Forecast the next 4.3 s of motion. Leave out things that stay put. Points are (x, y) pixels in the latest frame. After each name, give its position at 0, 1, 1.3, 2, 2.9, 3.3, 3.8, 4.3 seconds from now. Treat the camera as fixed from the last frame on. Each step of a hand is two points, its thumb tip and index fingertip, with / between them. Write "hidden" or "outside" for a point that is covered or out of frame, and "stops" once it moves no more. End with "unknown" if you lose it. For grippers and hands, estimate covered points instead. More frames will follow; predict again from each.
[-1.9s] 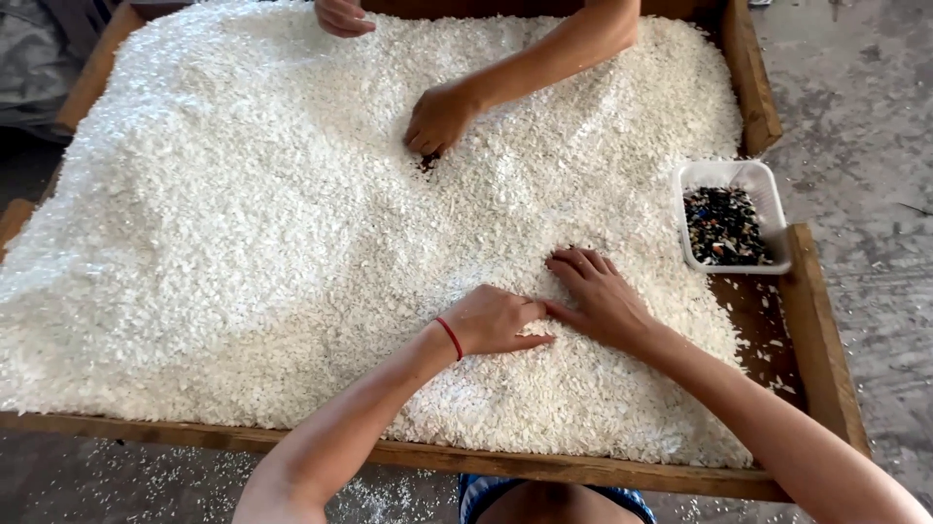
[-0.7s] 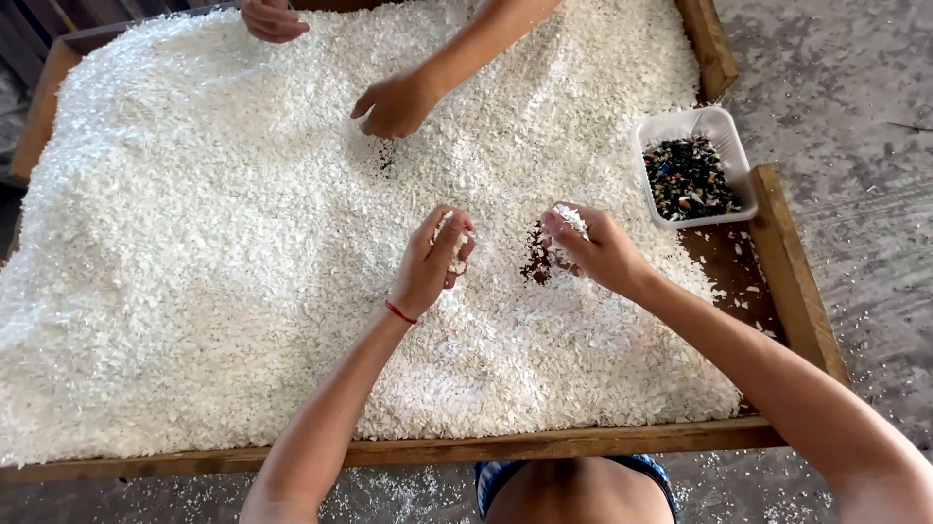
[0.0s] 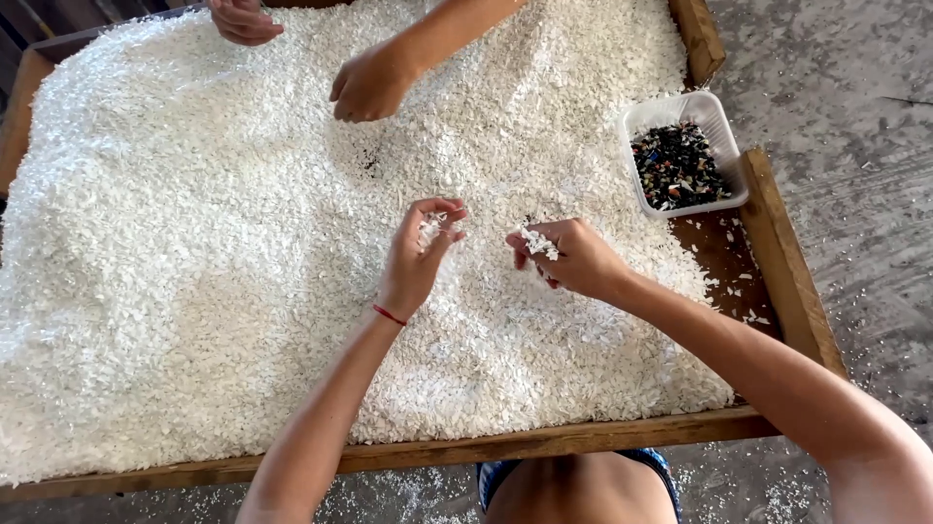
white plastic flakes: (488, 240) (526, 332) (472, 339) (276, 273) (268, 285) (305, 254) (493, 260) (381, 195)
left hand: (451, 223)/(455, 207) (520, 337)/(508, 308) (495, 285)/(478, 265) (421, 241)/(411, 211) (298, 171)/(288, 148) (370, 209)/(376, 177) (517, 347)/(532, 265) (438, 235)/(406, 172)
right hand: (522, 252)/(519, 265) (676, 412)/(629, 330) (633, 427)/(597, 347) (391, 348)/(348, 307) (376, 303)/(347, 278) (387, 299)/(363, 280) (630, 335)/(644, 260) (439, 256)/(422, 210)

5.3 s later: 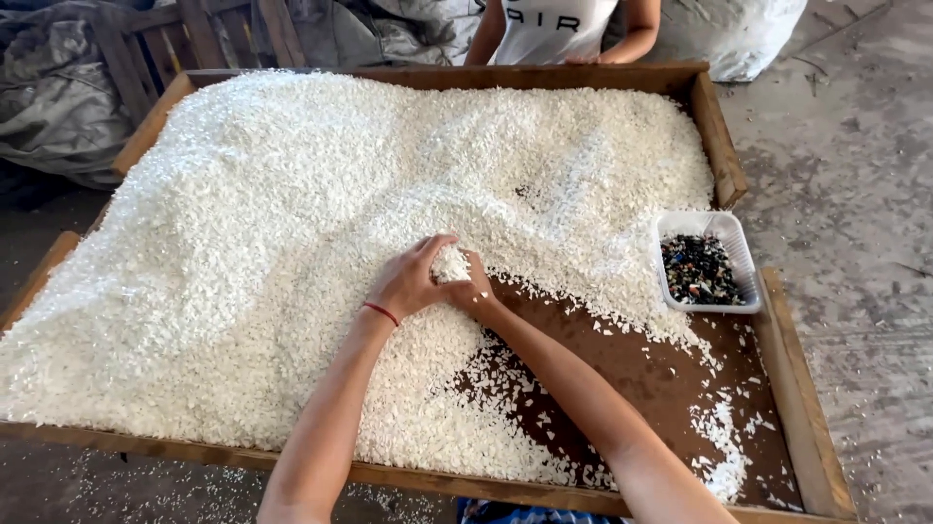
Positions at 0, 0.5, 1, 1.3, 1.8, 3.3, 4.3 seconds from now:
white plastic flakes: (452, 259) (442, 251) (438, 227) (408, 226) stops
left hand: (476, 292)/(461, 240) (417, 262)/(425, 233) (478, 262)/(467, 221) (481, 276)/(472, 253) (463, 249)/(462, 257) (450, 233)/(449, 272) (486, 281)/(469, 271)
right hand: (436, 275)/(456, 239) (425, 266)/(428, 258) (443, 276)/(440, 261) (444, 265)/(446, 270) (430, 282)/(440, 285) (408, 307)/(430, 300) (443, 291)/(447, 281)

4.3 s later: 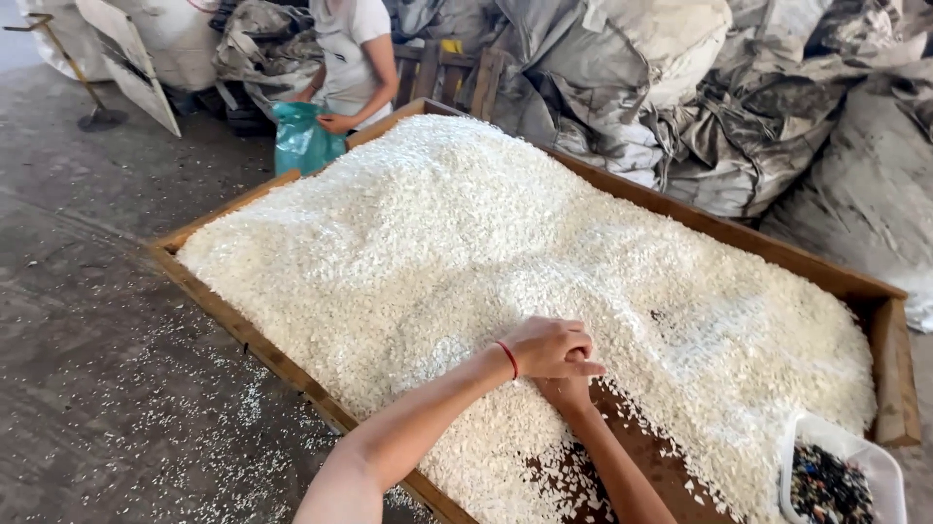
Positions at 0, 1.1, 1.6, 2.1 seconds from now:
left hand: (597, 375)/(581, 358) (577, 337)/(542, 347) stops
right hand: (537, 363)/(544, 356) (521, 359)/(531, 351) stops

